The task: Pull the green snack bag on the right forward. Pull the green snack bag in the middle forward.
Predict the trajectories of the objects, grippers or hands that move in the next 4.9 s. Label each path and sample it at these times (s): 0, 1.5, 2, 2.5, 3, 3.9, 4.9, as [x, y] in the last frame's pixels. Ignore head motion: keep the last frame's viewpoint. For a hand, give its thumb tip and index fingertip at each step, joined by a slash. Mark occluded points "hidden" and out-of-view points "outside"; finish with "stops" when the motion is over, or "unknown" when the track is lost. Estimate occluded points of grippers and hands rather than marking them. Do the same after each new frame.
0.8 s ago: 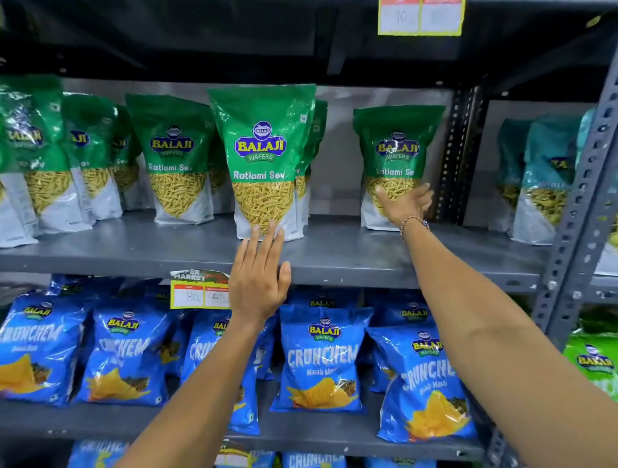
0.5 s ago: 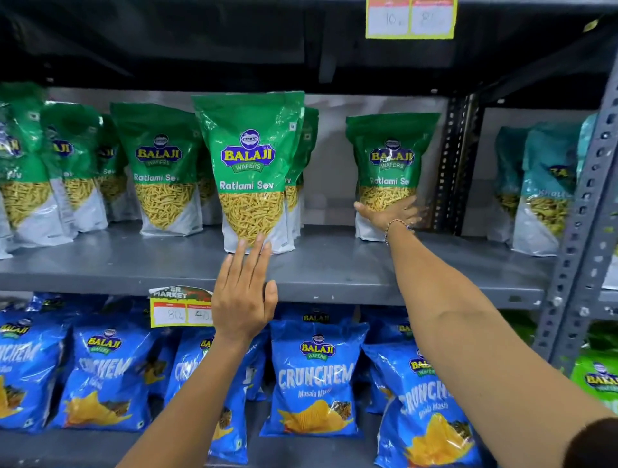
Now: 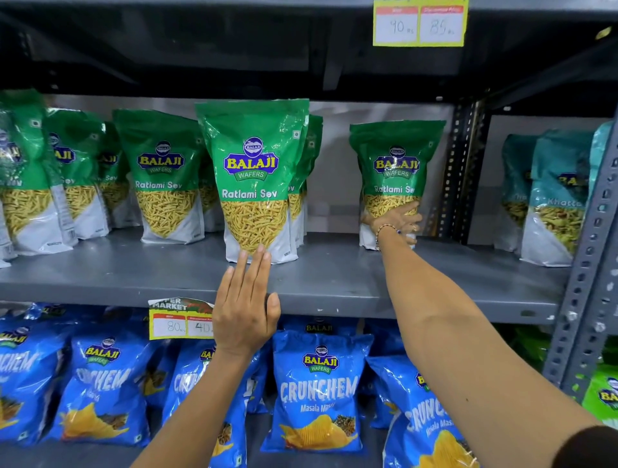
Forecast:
green Balaji Ratlami Sev bag: [394, 183] [415, 185] [421, 186] [421, 198] stops
green Balaji Ratlami Sev bag: [255, 180] [255, 180] [255, 180] [255, 180] [252, 180] [257, 180] [238, 180]
left hand: [266, 284]/[261, 249] [271, 289]/[265, 257] [272, 291]/[264, 260] [182, 281]/[177, 253] [118, 284]/[120, 258] [115, 284]/[119, 258] [81, 284]/[84, 259]
right hand: [365, 213]/[415, 205] [369, 239]/[450, 219] [369, 241]/[460, 221] [393, 192]/[428, 180] [204, 218]/[288, 209] [213, 231]/[287, 213] [173, 212]/[240, 184]

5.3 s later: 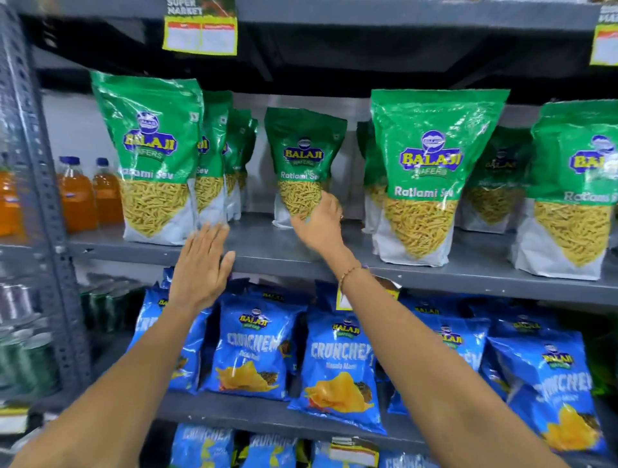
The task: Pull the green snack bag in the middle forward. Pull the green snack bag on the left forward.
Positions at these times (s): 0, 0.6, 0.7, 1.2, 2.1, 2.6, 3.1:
green Balaji Ratlami Sev bag: [303, 168] [303, 168] [303, 167] [304, 166] [299, 166] [298, 165] [291, 167]
right hand: [294, 218]/[322, 196] [265, 186]/[325, 185] [262, 189]/[323, 185] [274, 202]/[322, 186] [261, 212]/[323, 193] [259, 222]/[322, 196] [266, 209]/[346, 194]

